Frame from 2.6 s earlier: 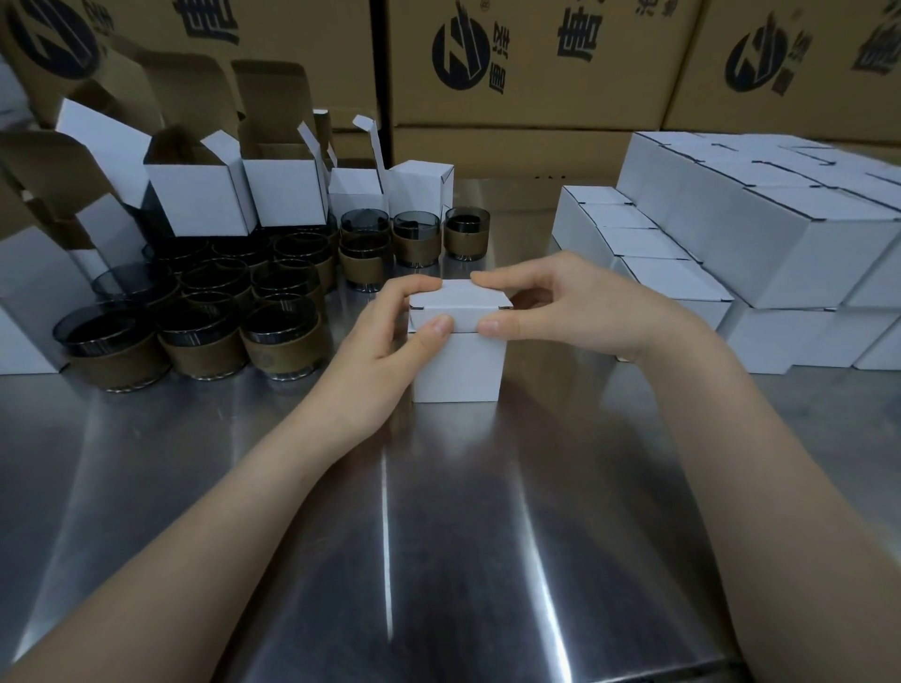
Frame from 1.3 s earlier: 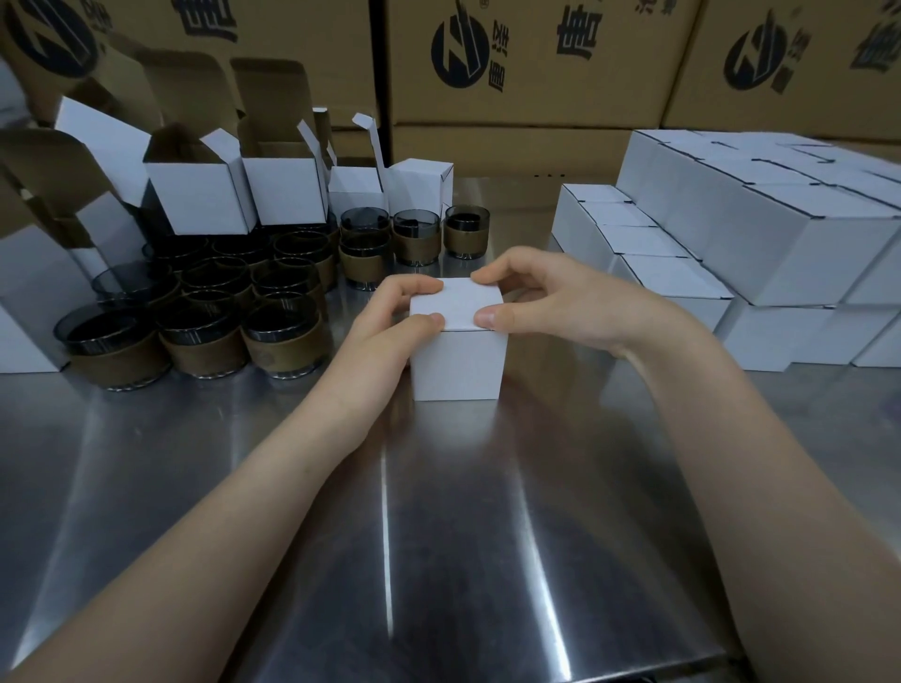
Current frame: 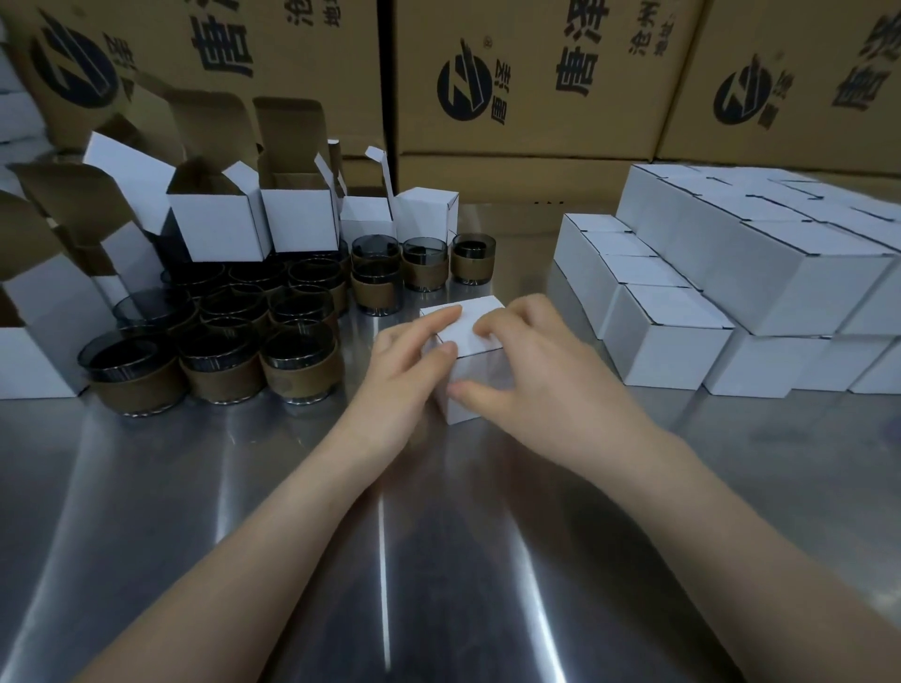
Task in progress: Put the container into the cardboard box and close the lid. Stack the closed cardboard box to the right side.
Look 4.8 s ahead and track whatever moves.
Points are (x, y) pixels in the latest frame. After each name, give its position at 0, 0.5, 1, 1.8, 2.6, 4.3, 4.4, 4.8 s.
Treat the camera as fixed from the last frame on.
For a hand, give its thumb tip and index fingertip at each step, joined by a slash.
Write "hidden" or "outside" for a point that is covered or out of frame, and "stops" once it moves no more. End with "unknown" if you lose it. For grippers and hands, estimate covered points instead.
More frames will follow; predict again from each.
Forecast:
small white cardboard box: (467, 358) (496, 304) (592, 180) (595, 195) stops
small white cardboard box: (37, 338) (37, 338) (37, 338) (37, 338) (37, 338) hidden (32, 198) (433, 259)
left hand: (449, 341)/(467, 303) (463, 360)/(453, 302) (532, 434)/(552, 430) (529, 432)/(552, 436) (476, 376)/(497, 371) unknown
right hand: (448, 374)/(473, 335) (490, 317)/(520, 265) (587, 178)/(624, 152) (591, 193)/(629, 182) (492, 352)/(488, 369) (489, 363)/(462, 381) (490, 361)/(463, 379) (520, 280)/(493, 286)

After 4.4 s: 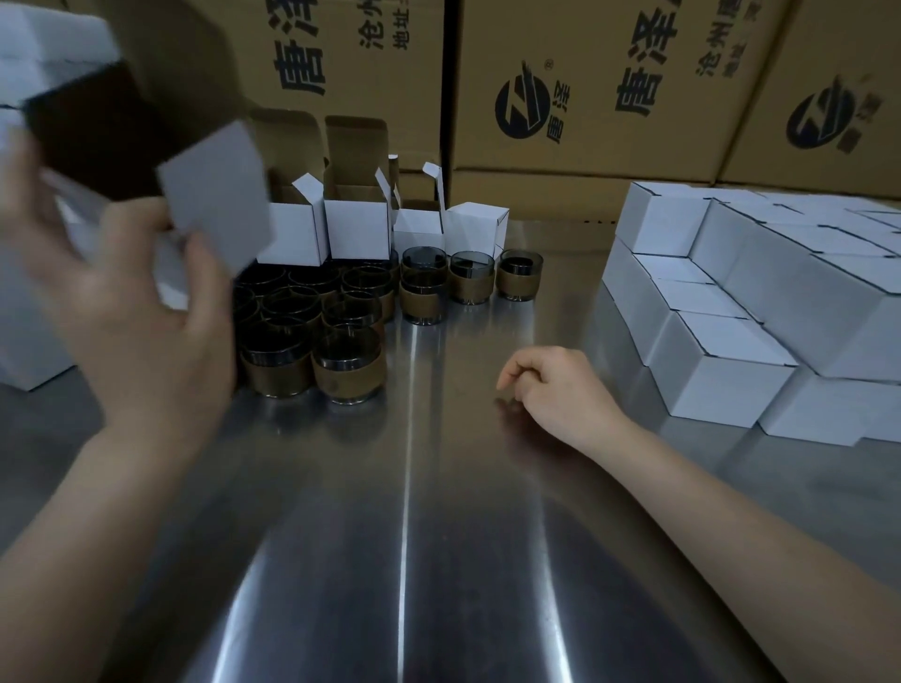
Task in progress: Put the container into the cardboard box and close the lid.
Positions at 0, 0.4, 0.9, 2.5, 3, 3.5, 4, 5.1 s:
small white cardboard box: (141, 204) (484, 276) (494, 330) hidden hidden (508, 368) (511, 369) (529, 384)
glass cup with brown sleeve: (349, 365) (349, 365) (349, 365) (349, 365) (342, 368) (404, 266) (522, 301) (544, 321)
left hand: (172, 225)/(176, 230) (498, 311)/(474, 285) (530, 370)/(488, 290) unknown
right hand: (530, 379)/(502, 394) (567, 300)/(539, 305) (539, 301)/(540, 287) (456, 292)/(441, 270) (311, 359)/(342, 322) (401, 232)/(420, 195) (532, 285)/(539, 236) (529, 328)/(551, 258)

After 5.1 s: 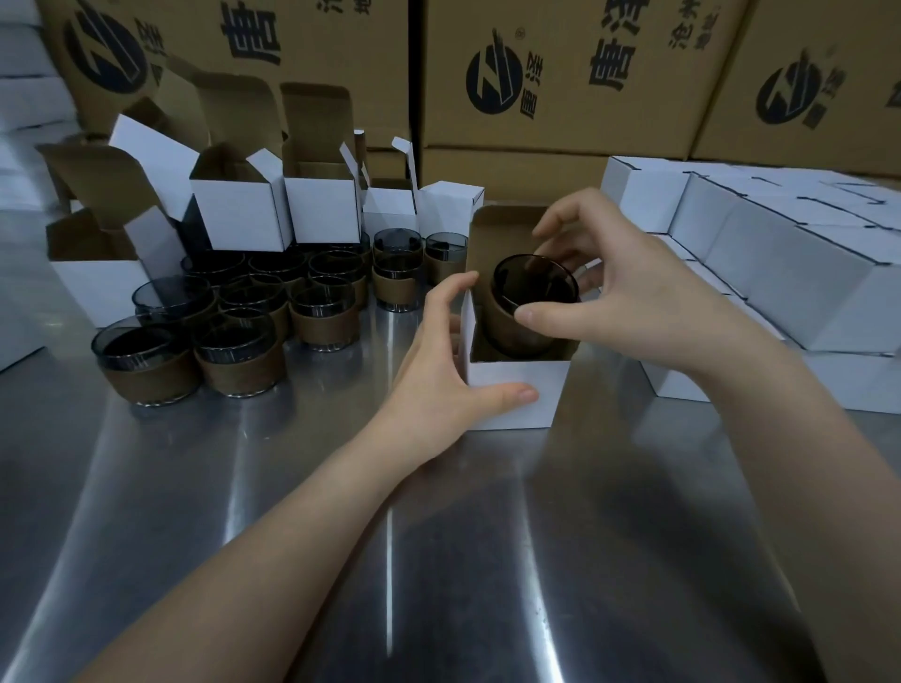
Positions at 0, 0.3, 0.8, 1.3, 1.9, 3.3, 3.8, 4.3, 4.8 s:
glass cup with brown sleeve: (529, 303) (524, 310) (523, 315) (524, 320) (514, 341) hidden hidden hidden hidden
left hand: (534, 390)/(479, 271) (535, 390)/(482, 270) (538, 391)/(488, 268) (541, 392)/(490, 269) (540, 392)/(489, 269) (509, 335)/(513, 301) (492, 340)/(465, 274) (463, 334)/(507, 315) (522, 381)/(501, 324)
right hand: (515, 310)/(535, 234) (502, 320)/(528, 244) (503, 329)/(529, 252) (500, 332)/(525, 246) (483, 360)/(512, 289) (528, 319)/(525, 272) (527, 327)/(521, 310) (546, 328)/(515, 310) (542, 391)/(508, 313)

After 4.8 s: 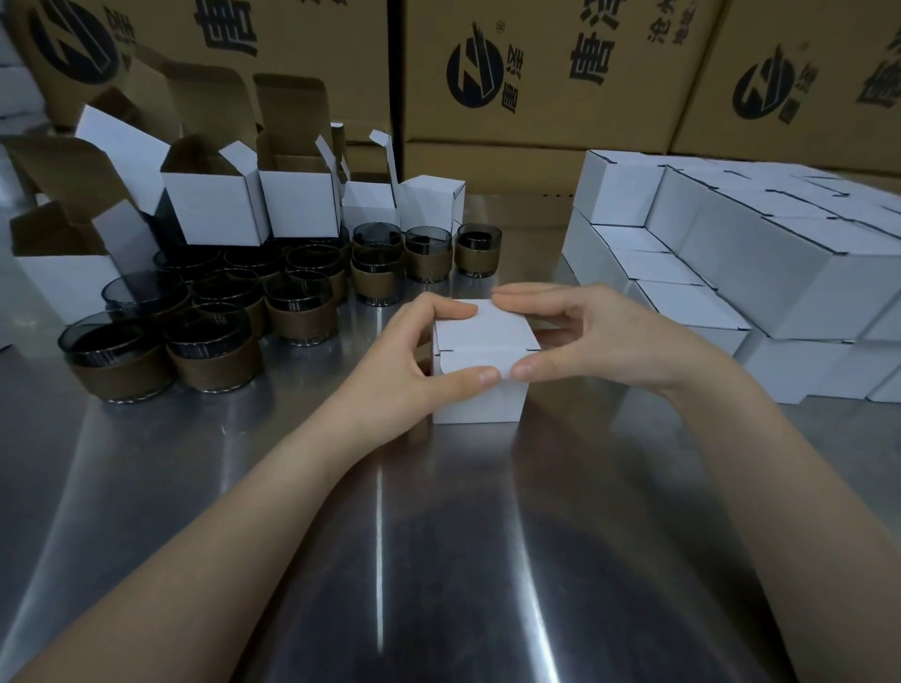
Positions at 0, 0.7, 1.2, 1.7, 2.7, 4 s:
small white cardboard box: (481, 362) (478, 364) (478, 364) (478, 364) (476, 364) (561, 218)
left hand: (496, 371)/(476, 316) (482, 336)/(481, 307) (487, 324)/(479, 313) (472, 324)/(473, 316) (476, 343)/(491, 320) (471, 352)/(484, 342)
right hand: (514, 381)/(483, 305) (514, 357)/(492, 307) (505, 318)/(487, 307) (510, 333)/(488, 312) (498, 345)/(483, 302) (563, 206)/(586, 182)

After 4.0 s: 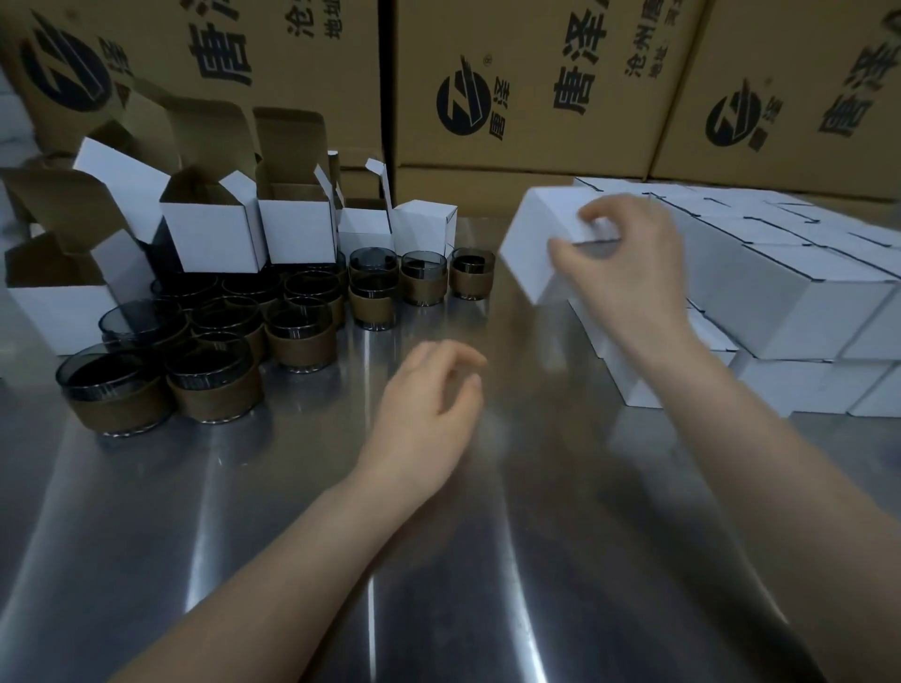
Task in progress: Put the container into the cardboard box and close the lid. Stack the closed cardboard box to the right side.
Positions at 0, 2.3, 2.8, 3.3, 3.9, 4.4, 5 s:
small white cardboard box: (553, 244) (633, 234) stops

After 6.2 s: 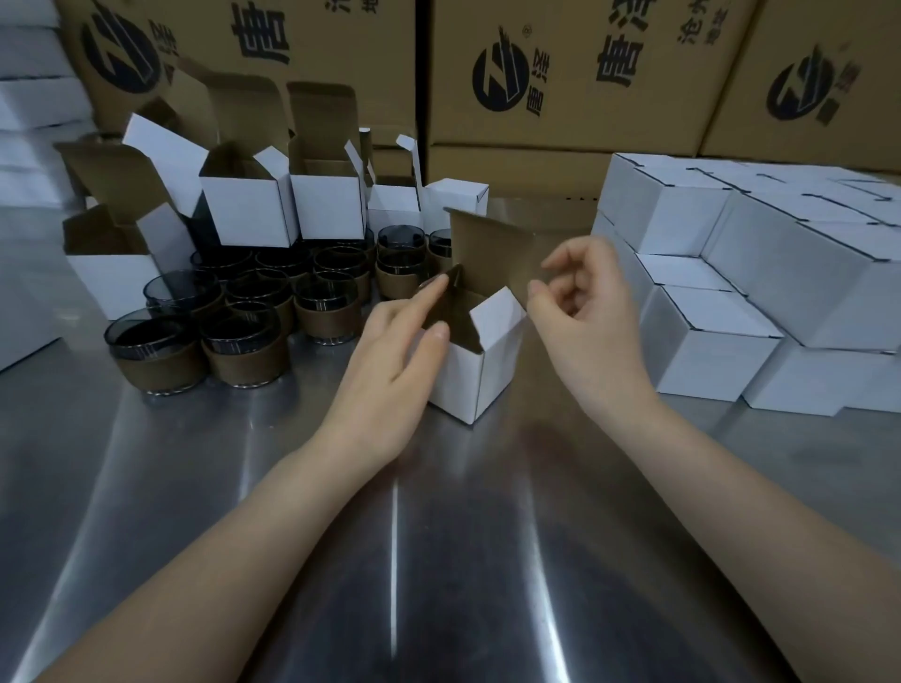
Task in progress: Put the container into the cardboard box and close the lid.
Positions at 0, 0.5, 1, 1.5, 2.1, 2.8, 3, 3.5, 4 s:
small white cardboard box: (472, 349) (447, 347) (459, 335) (466, 333) (473, 334) (498, 350) (498, 350) (498, 350) (481, 347)
glass cup with brown sleeve: (245, 348) (245, 348) (245, 348) (245, 348) (248, 347) (413, 308) (448, 325) (457, 303) (488, 295)
left hand: (436, 322)/(441, 268) (452, 327)/(396, 258) (431, 333)/(416, 263) (316, 327)/(276, 272) (305, 336)/(260, 287) (443, 341)/(412, 226) (470, 365)/(445, 220) (489, 349)/(390, 199) (482, 386)/(419, 259)
right hand: (537, 284)/(547, 269) (500, 329)/(490, 310) (483, 346)/(515, 299) (477, 346)/(517, 285) (489, 345)/(513, 276) (492, 297)/(491, 268) (447, 329)/(459, 255) (478, 294)/(496, 229) (525, 269)/(513, 229)

